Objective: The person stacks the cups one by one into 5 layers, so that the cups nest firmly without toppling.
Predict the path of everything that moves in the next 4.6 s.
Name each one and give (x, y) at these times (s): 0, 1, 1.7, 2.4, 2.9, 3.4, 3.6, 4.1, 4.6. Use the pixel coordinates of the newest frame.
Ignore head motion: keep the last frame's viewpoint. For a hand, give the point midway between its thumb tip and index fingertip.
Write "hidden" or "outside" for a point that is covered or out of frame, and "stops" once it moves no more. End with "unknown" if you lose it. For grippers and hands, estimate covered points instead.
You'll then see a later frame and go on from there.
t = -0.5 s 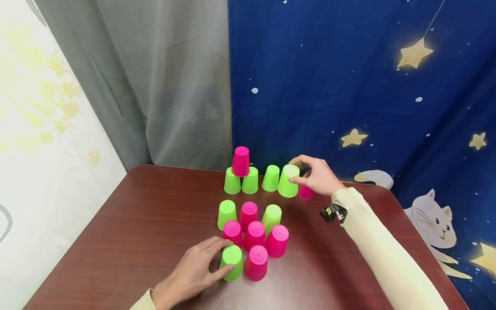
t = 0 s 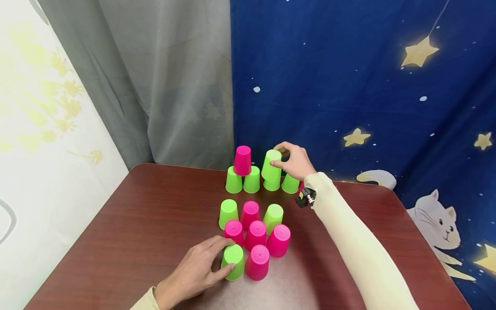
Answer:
green plastic cup: (272, 165) (264, 159) (269, 160) stops
green plastic cup: (233, 262) (233, 262) (233, 262) (236, 261) (235, 260) (240, 256) (242, 242) (255, 212) (270, 197)
left hand: (229, 257) (229, 257) (231, 257) (232, 256) (231, 253) (237, 250) (238, 237) (249, 205) (263, 188)
right hand: (268, 156) (262, 150) (266, 146) (284, 172) (283, 205) (277, 223) (276, 229) (274, 236) (273, 236)

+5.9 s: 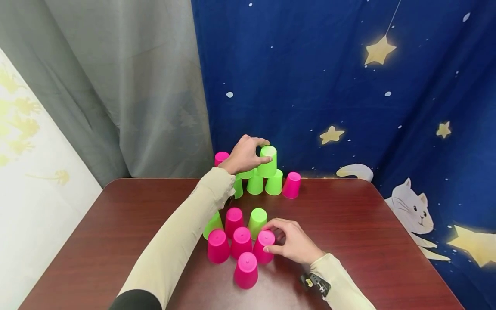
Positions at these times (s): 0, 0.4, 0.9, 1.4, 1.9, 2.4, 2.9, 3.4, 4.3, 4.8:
pink plastic cup: (264, 246) (264, 246) (264, 246) (264, 247) (267, 243) (270, 240) (277, 234) (279, 221) (286, 181) (286, 166)
left hand: (266, 152) (267, 153) (265, 153) (260, 151) (247, 150) (233, 174) (211, 215) (214, 231) (215, 235) (213, 238)
right hand: (257, 242) (257, 242) (257, 243) (257, 242) (262, 237) (265, 231) (272, 226) (274, 213) (281, 172) (283, 156)

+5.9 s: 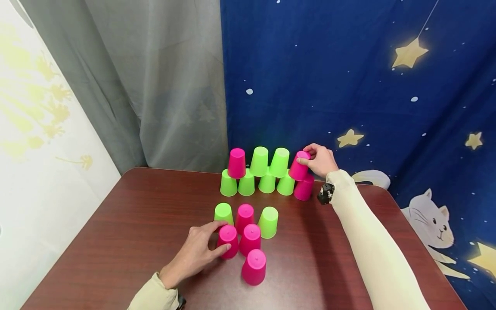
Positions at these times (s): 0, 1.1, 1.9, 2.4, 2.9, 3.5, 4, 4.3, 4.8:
pink plastic cup: (227, 241) (222, 234) (231, 186) (243, 152) (246, 140) stops
left hand: (223, 236) (219, 226) (228, 178) (239, 143) (241, 131) (244, 130) (243, 133) (237, 136) (219, 161)
right hand: (298, 155) (293, 160) (262, 214) stops

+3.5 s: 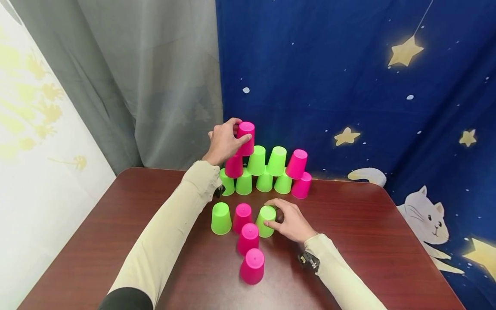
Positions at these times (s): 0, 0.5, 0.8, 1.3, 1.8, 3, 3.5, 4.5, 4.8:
green plastic cup: (266, 221) (266, 221) (266, 221) (265, 221) (265, 213) (280, 161) (276, 140) (270, 140) (275, 139)
left hand: (241, 129) (240, 132) (234, 135) (216, 161) (217, 202) (220, 212) (219, 212) stops
right hand: (260, 216) (260, 216) (260, 215) (259, 214) (261, 205) (275, 147) (270, 130) (264, 129) (266, 126)

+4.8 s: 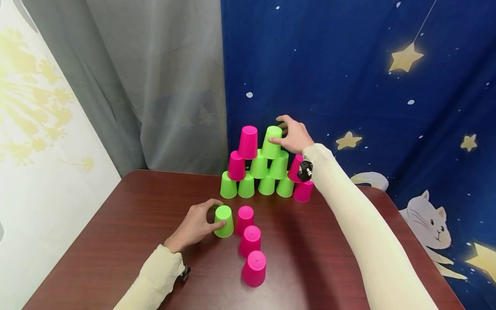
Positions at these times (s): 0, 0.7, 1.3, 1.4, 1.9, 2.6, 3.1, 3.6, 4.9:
green plastic cup: (224, 221) (220, 218) (224, 204) (225, 202) (241, 190) (265, 172) (282, 158) (294, 150) (297, 145)
left hand: (219, 214) (217, 209) (218, 196) (220, 194) (236, 182) (260, 161) (277, 147) (292, 138) (293, 132)
right hand: (268, 129) (283, 138) (275, 189) (272, 200) (253, 244) (250, 259) stops

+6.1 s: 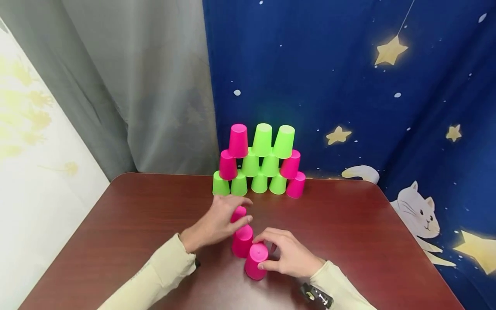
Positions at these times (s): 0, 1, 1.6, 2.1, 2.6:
pink plastic cup: (257, 262) (269, 216) (272, 190) (282, 164) (280, 136)
left hand: (246, 212) (239, 235) (243, 235) stops
right hand: (250, 256) (265, 209) (267, 181) (277, 153) (276, 124)

